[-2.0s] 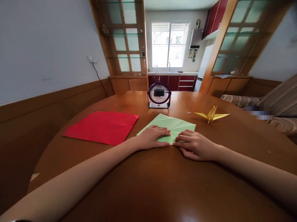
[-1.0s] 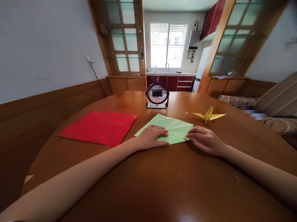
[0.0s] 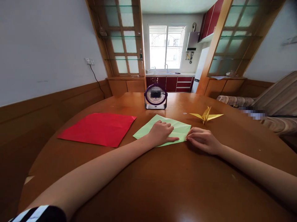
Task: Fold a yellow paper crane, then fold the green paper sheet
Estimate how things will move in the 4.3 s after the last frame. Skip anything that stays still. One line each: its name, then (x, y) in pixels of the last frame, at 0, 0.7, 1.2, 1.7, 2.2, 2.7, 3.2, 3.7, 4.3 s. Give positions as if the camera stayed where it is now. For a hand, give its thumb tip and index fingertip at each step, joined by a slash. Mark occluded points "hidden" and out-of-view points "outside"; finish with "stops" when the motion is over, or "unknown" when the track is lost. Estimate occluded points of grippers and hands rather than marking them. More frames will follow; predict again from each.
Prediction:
green paper sheet: (164, 130) (163, 130) (163, 130) (163, 130) (164, 128) (167, 129) (169, 136) (168, 142) (167, 149)
left hand: (180, 139)/(169, 134) (165, 141)/(169, 137) (165, 141)/(169, 137) (168, 145)/(169, 136) (165, 141)/(164, 141) (154, 135)/(154, 137) (161, 137)/(163, 134) (159, 136)/(162, 137) (159, 137)/(159, 137)
right hand: (190, 139)/(187, 143) (179, 149)/(171, 147) (179, 148)/(173, 149) (186, 142)/(192, 148) (186, 135)/(183, 137) (184, 140)/(177, 137) (183, 143)/(173, 139) (183, 143)/(176, 143) (180, 128)/(180, 129)

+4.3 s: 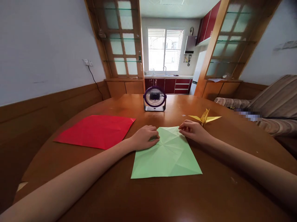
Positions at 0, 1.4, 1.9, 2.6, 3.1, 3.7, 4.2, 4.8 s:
green paper sheet: (166, 152) (167, 154) (167, 155) (166, 158) stops
left hand: (159, 139)/(158, 140) (160, 143)/(167, 136) (159, 139)/(161, 136) (158, 137)/(160, 135) (159, 138)/(163, 133) (159, 139)/(164, 134) (159, 139)/(164, 135) (158, 138)/(161, 129)
right hand: (180, 131)/(179, 131) (171, 130)/(175, 130) (174, 133)/(167, 128) (171, 144)/(162, 137) (171, 146)/(162, 138) (172, 148)/(163, 143) (172, 149)/(163, 145) (173, 150)/(163, 146)

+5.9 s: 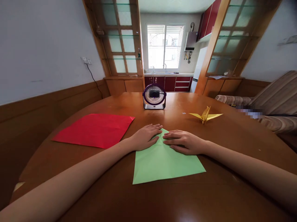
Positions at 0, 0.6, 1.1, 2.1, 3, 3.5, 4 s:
left hand: (160, 138)/(163, 133) (161, 140)/(166, 132) (164, 138)/(166, 134) (166, 141)/(165, 130) (173, 148)/(178, 138) (171, 144)/(173, 133) (160, 134)/(163, 127)
right hand: (173, 148)/(163, 144) (174, 149)/(165, 145) (174, 150)/(167, 148) (177, 142)/(169, 138) (190, 146)/(187, 148) stops

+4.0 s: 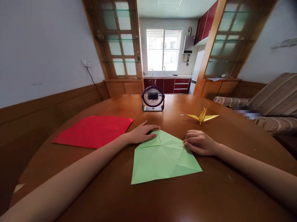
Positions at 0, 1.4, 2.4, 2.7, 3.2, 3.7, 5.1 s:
green paper sheet: (164, 157) (164, 157) (166, 159) (167, 159) (162, 132) (158, 134) (158, 134)
left hand: (158, 136)/(162, 128) (159, 139)/(163, 132) (155, 136)/(152, 136) (152, 141)/(158, 137) (154, 142)/(149, 140) (155, 141)/(156, 139) (152, 152)/(156, 142)
right hand: (187, 145)/(186, 149) (183, 144)/(179, 145) (181, 144)/(174, 143) (180, 143)/(173, 141) (174, 140)/(167, 134) (165, 143)/(157, 136) (168, 153)/(160, 138)

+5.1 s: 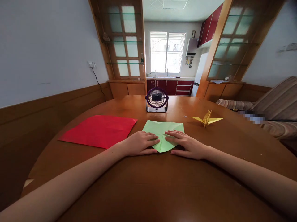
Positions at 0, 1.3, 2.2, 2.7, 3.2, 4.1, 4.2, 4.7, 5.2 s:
left hand: (157, 152)/(160, 143) (158, 147)/(163, 144) (156, 144)/(163, 144) (159, 141)/(154, 147) (155, 139)/(152, 142) (151, 140)/(146, 136) (151, 141)/(145, 137) (146, 141)/(143, 140) (145, 142)/(142, 140)
right hand: (172, 154)/(164, 139) (176, 144)/(169, 142) (176, 146)/(168, 144) (176, 141)/(174, 142) (176, 138)/(180, 143) (176, 138)/(177, 134) stops

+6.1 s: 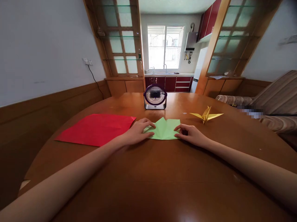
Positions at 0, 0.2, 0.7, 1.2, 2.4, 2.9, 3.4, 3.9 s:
left hand: (154, 133)/(155, 129) (161, 134)/(165, 129) (164, 136)/(168, 129) stops
right hand: (175, 135)/(175, 133) (175, 135)/(175, 134) (174, 135)/(175, 134) (177, 133)/(178, 135) (179, 143)/(171, 141) (175, 146)/(166, 142) (184, 140)/(185, 145) (189, 130)/(186, 136)

